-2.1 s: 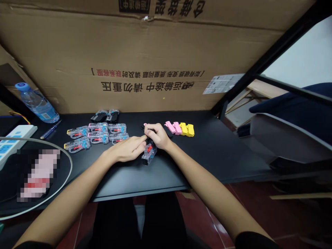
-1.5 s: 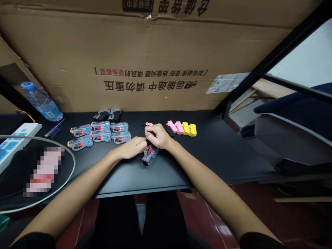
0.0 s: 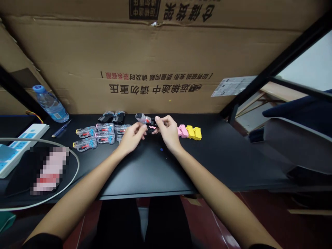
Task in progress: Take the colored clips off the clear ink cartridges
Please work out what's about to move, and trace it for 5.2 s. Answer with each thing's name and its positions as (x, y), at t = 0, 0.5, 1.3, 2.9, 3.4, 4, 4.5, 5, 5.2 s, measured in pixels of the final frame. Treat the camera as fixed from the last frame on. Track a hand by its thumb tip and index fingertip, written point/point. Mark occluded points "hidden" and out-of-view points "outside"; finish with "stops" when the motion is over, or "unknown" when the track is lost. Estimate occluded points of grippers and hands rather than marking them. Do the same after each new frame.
clear ink cartridge: (144, 119) (142, 119) (139, 119) (149, 110) (149, 109) (141, 124) (139, 122) (128, 114) (127, 115)
black clip: (153, 122) (149, 125) hidden hidden hidden (149, 127) (148, 127) (159, 120) (164, 127)
left hand: (147, 125)/(144, 131) (144, 128)/(147, 129) (142, 128)/(142, 136) (144, 126)/(143, 133) (144, 128)/(141, 131) (142, 127)/(142, 123) (141, 125)/(138, 124) (131, 116)/(127, 113) (131, 115)/(123, 105)
right hand: (155, 116)/(160, 122) (145, 127)/(147, 114) (143, 128)/(144, 114) (153, 118)/(154, 108) (153, 117)/(152, 109) (150, 125)/(143, 123) (150, 125)/(142, 121) (159, 119)/(151, 115) (157, 127)/(150, 122)

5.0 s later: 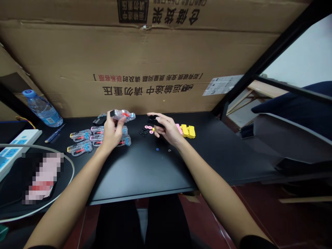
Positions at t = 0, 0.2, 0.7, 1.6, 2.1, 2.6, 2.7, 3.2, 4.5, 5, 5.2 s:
clear ink cartridge: (122, 116) (122, 117) (130, 123) (129, 119) stops
clear ink cartridge: (115, 117) (115, 117) (115, 117) (115, 117) (115, 117) (115, 117) (115, 114) (139, 115) (153, 143) (151, 144) (152, 145)
black clip: (153, 120) (159, 127) hidden hidden hidden hidden hidden hidden hidden hidden hidden
black clip: (115, 121) (115, 121) (115, 121) (115, 121) (115, 121) (115, 121) (115, 118) (134, 123) (156, 132) (151, 133) (150, 135)
left hand: (126, 118)/(121, 115) (125, 117)/(117, 107) (131, 124)/(125, 116) (120, 123)/(124, 112) (116, 123)/(116, 118) (119, 120)/(113, 115) (118, 118)/(112, 112) (139, 126)/(134, 112) (147, 138)/(151, 133) (144, 143)/(147, 143) (147, 141)/(146, 145)
right hand: (154, 119)/(146, 116) (152, 127)/(145, 123) (150, 136)/(146, 138) (148, 133)/(145, 130) (148, 131)/(145, 130) (147, 133)/(146, 136) (144, 137)/(143, 139) (143, 125)/(141, 121) (149, 117)/(150, 130) (150, 118)/(153, 133) (150, 119)/(153, 133)

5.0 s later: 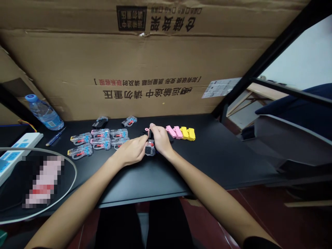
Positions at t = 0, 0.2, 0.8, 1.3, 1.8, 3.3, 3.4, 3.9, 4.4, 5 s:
clear ink cartridge: (150, 147) (151, 148) (149, 147) (149, 146) (143, 132) (141, 132) (141, 131) (142, 130) (124, 119) (114, 121)
left hand: (144, 146)/(147, 146) (147, 144)/(146, 148) (147, 141)/(146, 148) (146, 144)/(146, 148) (148, 136)/(148, 133) (147, 131)/(143, 135) (147, 131)/(143, 135) (145, 133)/(143, 135) (126, 121)/(124, 121) (113, 123)/(113, 117)
right hand: (149, 121)/(153, 136) (149, 122)/(152, 136) (148, 125)/(151, 135) (148, 123)/(155, 133) (152, 124)/(156, 133) (148, 126)/(151, 137) (148, 127)/(150, 138) (148, 125)/(154, 138) (154, 121)/(162, 135) (153, 121)/(162, 136)

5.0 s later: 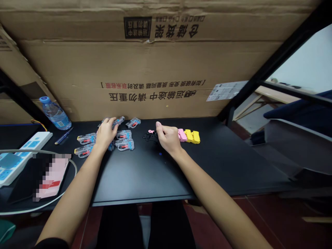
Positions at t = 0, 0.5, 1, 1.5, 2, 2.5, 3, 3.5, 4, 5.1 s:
black clip: hidden hidden (150, 138) (144, 136) (141, 129) (144, 133) (142, 132) (143, 132) (142, 133) (149, 134)
left hand: (117, 124)/(117, 119) (118, 123)/(119, 123) (149, 138)/(146, 139) (136, 129)/(135, 134) (140, 130)/(139, 136) (140, 136)/(140, 140) (141, 136)/(142, 137) (140, 136)/(140, 140) stops
right hand: (157, 123)/(165, 138) (157, 123)/(165, 137) (151, 124)/(156, 135) (146, 131)/(146, 129) (144, 135)/(144, 135) (143, 140)/(139, 124) (142, 138)/(138, 125) (141, 137)/(138, 124) (142, 137)/(137, 124) (146, 132)/(146, 129)

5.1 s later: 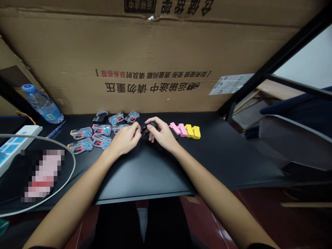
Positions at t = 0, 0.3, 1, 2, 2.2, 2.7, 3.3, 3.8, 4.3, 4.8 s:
black clip: (149, 129) (151, 131) (150, 132) (154, 128) (165, 122) (162, 122) (160, 122) (151, 148) (146, 133) (150, 142)
left hand: (139, 131)/(140, 134) (145, 139)/(145, 142) (146, 140)/(147, 142) (145, 130)/(142, 140) (141, 130)/(139, 135) (137, 129)/(141, 122) (140, 127)/(145, 119) (102, 113)/(107, 113) (105, 115)/(108, 115) (103, 121)/(104, 116)
right hand: (146, 127)/(146, 124) (149, 130)/(147, 127) (150, 132)/(147, 130) (153, 128)/(152, 125) (163, 121)/(162, 118) (160, 122)/(158, 119) (156, 123)/(156, 120) (151, 150)/(149, 146) (145, 135)/(142, 128) (145, 146)/(145, 141)

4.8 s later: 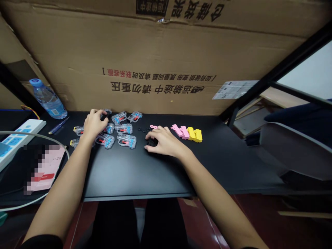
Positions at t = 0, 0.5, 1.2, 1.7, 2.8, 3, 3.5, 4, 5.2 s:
clear ink cartridge: (106, 112) (103, 114) (119, 103) (157, 123) (148, 118) (147, 122) (140, 131) (124, 122) (108, 116)
black clip: (152, 142) (160, 141) (159, 149) stops
black clip: hidden (100, 114) (110, 105) (148, 126) (155, 124) (152, 126) (147, 128) (156, 125) (153, 128)
left hand: (106, 119)/(107, 114) (104, 115)/(104, 111) (115, 104)/(111, 102) (148, 135)/(142, 132) (142, 119)/(139, 117) (147, 124)/(142, 124) (146, 121)/(144, 120) (125, 113)/(125, 114) (100, 111)/(100, 109)
right hand: (147, 146)/(147, 141) (154, 141)/(151, 136) (162, 136)/(162, 138) (150, 124)/(151, 114) (158, 119)/(156, 116) (149, 129)/(147, 118) (146, 134)/(143, 120) (153, 129)/(149, 116) (150, 131)/(145, 120)

